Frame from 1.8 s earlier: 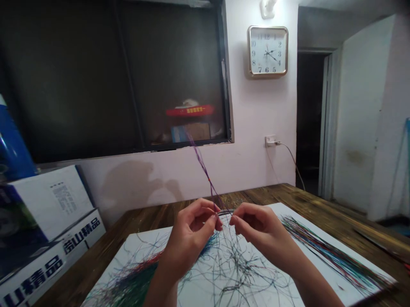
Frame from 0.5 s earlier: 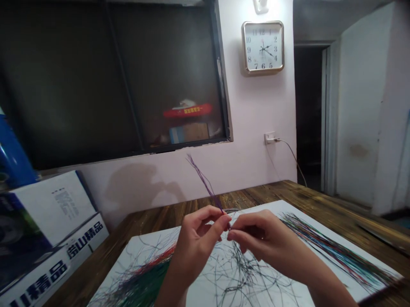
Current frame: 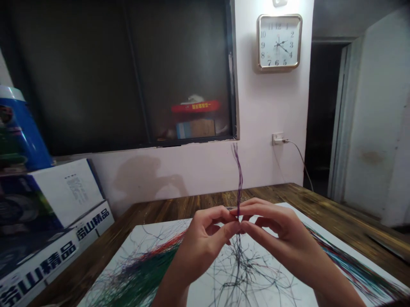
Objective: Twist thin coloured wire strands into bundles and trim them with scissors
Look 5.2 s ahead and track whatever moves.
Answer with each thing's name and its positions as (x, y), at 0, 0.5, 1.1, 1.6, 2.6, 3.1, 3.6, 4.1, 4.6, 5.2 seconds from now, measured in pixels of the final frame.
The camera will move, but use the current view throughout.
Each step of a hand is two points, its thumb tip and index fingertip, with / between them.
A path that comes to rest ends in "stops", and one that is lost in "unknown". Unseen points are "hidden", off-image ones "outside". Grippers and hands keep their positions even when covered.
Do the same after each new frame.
purple wire bundle: (238, 217) (249, 215) (255, 219) (257, 222) (254, 224) (253, 220) (254, 217) (257, 218) (259, 218) (256, 221)
left hand: (241, 227)/(239, 233) (251, 220)/(253, 227) (256, 231)/(252, 239) (253, 236)/(250, 242) (251, 236)/(249, 245) (250, 230)/(248, 241) (253, 228)/(251, 238) (257, 230)/(259, 226) (247, 219)/(256, 213) (256, 232)/(263, 223)
right hand: (240, 228)/(232, 219) (249, 219)/(241, 220) (252, 226)/(249, 226) (257, 219)/(257, 222) (257, 221)/(255, 221) (251, 224)/(250, 224) (253, 220)/(245, 210) (256, 218)/(259, 222) (255, 221)/(262, 221) (247, 222)/(260, 223)

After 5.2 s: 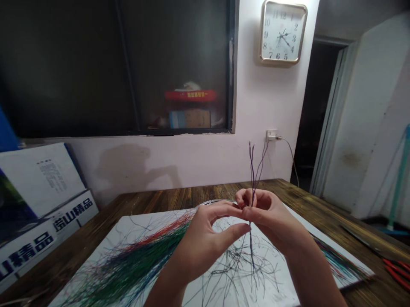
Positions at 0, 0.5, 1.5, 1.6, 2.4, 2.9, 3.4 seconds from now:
purple wire bundle: (251, 213) (244, 213) (241, 213) (242, 213) (231, 196) (317, 221) hidden
left hand: (250, 224)/(257, 215) (250, 223)/(257, 218) (250, 232)/(250, 231) (249, 227)/(253, 226) (229, 193)/(230, 189) (227, 207)/(225, 204) (226, 209)/(222, 221)
right hand: (242, 214)/(254, 216) (240, 209)/(246, 216) (238, 206)/(238, 211) (239, 204)/(235, 209) (240, 202)/(234, 206) (299, 200)/(298, 198) (285, 197)/(282, 193)

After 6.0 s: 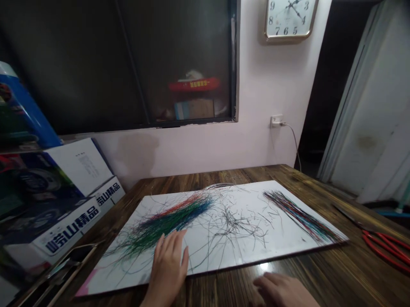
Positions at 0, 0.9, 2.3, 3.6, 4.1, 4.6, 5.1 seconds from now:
left hand: (182, 245)/(186, 232) (184, 233)/(182, 231) (196, 238)/(187, 232) (175, 224)/(170, 223) (174, 231)/(168, 226) (175, 229)/(168, 225) (179, 227)/(171, 227)
right hand: (262, 292)/(258, 293) (227, 247)/(220, 249) (237, 216)/(235, 216) (233, 241)/(224, 241) (235, 253)/(221, 252) (243, 246)/(224, 239) (235, 249)/(226, 249)

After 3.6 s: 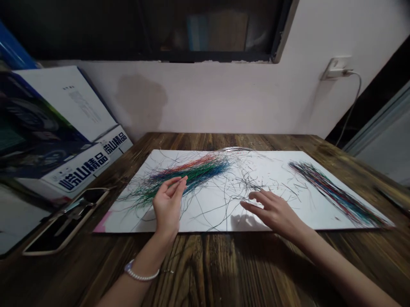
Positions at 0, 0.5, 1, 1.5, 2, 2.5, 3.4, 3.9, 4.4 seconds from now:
left hand: (185, 181)/(179, 179) (183, 187)/(176, 182) (185, 186)/(176, 181) (190, 185)/(180, 183) (193, 186)/(183, 184) (193, 184)/(185, 184) (191, 184)/(181, 182) stops
right hand: (253, 207)/(241, 205) (251, 217)/(236, 214) (261, 212)/(240, 202) (251, 213)/(240, 211) (254, 213)/(243, 214) (253, 214)/(244, 217) (273, 163)/(272, 160) (219, 168)/(207, 160) (243, 227)/(229, 228)

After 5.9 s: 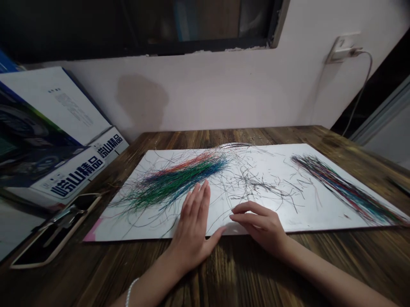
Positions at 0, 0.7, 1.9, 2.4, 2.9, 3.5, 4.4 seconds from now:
small bunch of blue wire strands: hidden (229, 223) hidden (221, 214) (218, 211) (233, 229) (225, 216)
left hand: (220, 222)/(211, 189) (217, 235)/(234, 227) (221, 242)/(235, 232) (214, 221)/(218, 220) (212, 219)/(215, 220) (219, 230)/(230, 228) (216, 220)/(223, 219)
right hand: (240, 218)/(231, 220) (237, 229)/(227, 231) (256, 270)/(236, 268) (259, 193)/(251, 185) (280, 188)/(271, 193) (246, 224)/(240, 228) (300, 201)/(302, 196)

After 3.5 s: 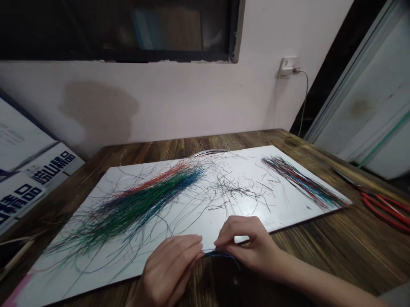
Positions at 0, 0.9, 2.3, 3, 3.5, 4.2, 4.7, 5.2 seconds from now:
small bunch of blue wire strands: (209, 252) (201, 239) (209, 240) (199, 232) (197, 229) (189, 227) (211, 257) (213, 256)
left hand: (194, 258)/(206, 253) (191, 245)/(198, 243) unknown
right hand: (222, 244)/(216, 251) (273, 203)/(274, 199) (224, 251)/(228, 269) (249, 203)/(243, 203) (274, 195)/(270, 198) (227, 244)/(221, 244) (229, 269)/(216, 265) (229, 281)/(210, 274)

